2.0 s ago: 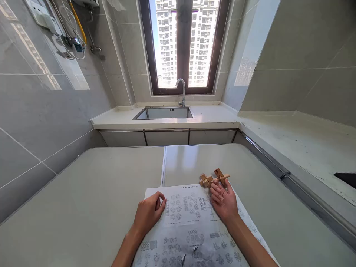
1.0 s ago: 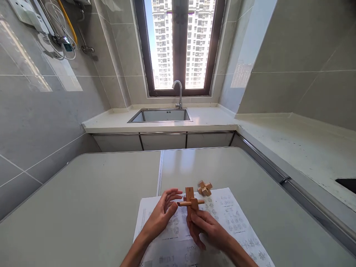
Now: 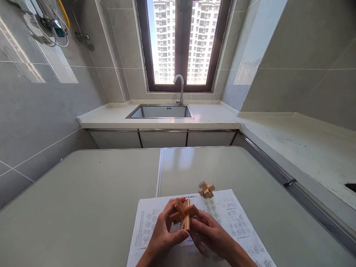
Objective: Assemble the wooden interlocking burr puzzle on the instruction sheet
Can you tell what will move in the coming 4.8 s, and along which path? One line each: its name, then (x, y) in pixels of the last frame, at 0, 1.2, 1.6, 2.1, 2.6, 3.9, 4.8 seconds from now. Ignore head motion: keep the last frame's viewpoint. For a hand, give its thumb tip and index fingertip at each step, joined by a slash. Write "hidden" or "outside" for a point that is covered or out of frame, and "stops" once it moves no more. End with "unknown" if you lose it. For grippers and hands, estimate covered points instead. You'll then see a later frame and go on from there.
notched wooden puzzle slat: (185, 213) (192, 204) (191, 202) (193, 206) (195, 212) (184, 221) (185, 220)
notched wooden puzzle slat: (186, 216) (194, 208) (192, 203) (194, 211) (197, 215) (189, 227) (188, 227)
slotted wooden puzzle slat: (183, 211) (191, 202) (190, 201) (191, 205) (196, 210) (193, 221) (191, 219)
left hand: (188, 232)/(187, 200) (185, 211)/(182, 224) (184, 209)/(182, 224) (188, 213)/(185, 225) (186, 216)/(189, 220) (196, 255)/(187, 204) (195, 251)/(188, 205)
right hand: (192, 220)/(183, 217) (198, 210)/(195, 217) (201, 206)/(196, 216) (199, 210)/(199, 221) (200, 212)/(198, 218) (196, 214)/(196, 223) (195, 214)/(190, 222)

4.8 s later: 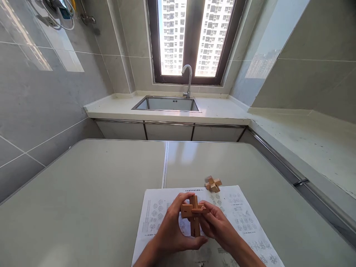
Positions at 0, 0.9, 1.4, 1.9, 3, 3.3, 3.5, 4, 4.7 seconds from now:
notched wooden puzzle slat: (191, 211) (199, 209) (197, 208) (197, 208) (197, 211) (205, 206) (212, 192) (196, 201) (193, 207)
notched wooden puzzle slat: (195, 217) (203, 215) (202, 215) (202, 214) (201, 218) (198, 215) (193, 206) (182, 197) (181, 199)
slotted wooden puzzle slat: (198, 211) (202, 207) (203, 205) (205, 206) (204, 209) (192, 208) (190, 199) (180, 191) (184, 195)
left hand: (201, 240)/(196, 197) (194, 218)/(197, 197) (194, 215)/(196, 194) (198, 240)/(194, 190) (201, 237)/(197, 197) (200, 233)/(195, 196) (201, 223)/(188, 190) (188, 203)/(184, 189) (179, 202)/(192, 196)
right hand: (201, 206)/(196, 213) (205, 205)/(200, 208) (206, 204)/(201, 209) (207, 204)/(202, 207) (208, 201)/(206, 209) (214, 197)/(210, 205) (218, 192)/(215, 198) (200, 201)/(199, 205) (196, 206)/(193, 205)

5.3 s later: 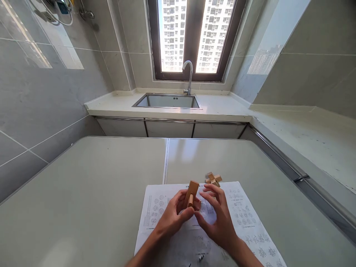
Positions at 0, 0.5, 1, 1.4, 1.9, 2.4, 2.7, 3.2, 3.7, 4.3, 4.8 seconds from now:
notched wooden puzzle slat: (191, 200) (203, 203) (200, 204) (197, 206) (197, 204) (197, 204) (197, 204) (201, 199) (200, 191) (199, 193) (197, 196)
slotted wooden puzzle slat: (192, 194) (195, 200) (194, 205) (191, 208) (185, 203) (183, 202) (183, 202) (174, 196) (186, 197) (181, 211) (178, 214)
left hand: (194, 210)/(198, 195) (191, 196)/(197, 197) (197, 202)/(196, 201) (185, 194)/(197, 202) (184, 192)/(189, 198) (184, 190)/(189, 199) (185, 192)/(187, 199) (176, 186)/(180, 194) (189, 192)/(186, 200) (181, 203)/(176, 218) (177, 204)/(172, 227)
right hand: (199, 209)/(200, 194) (199, 207)/(197, 201) (202, 212)/(199, 205) (206, 206)/(199, 205) (200, 204)/(194, 201) (200, 204)/(195, 205) (200, 204)/(196, 205) (206, 198)/(203, 201) (203, 192)/(201, 194) (201, 193)/(201, 193) (200, 194)/(199, 196)

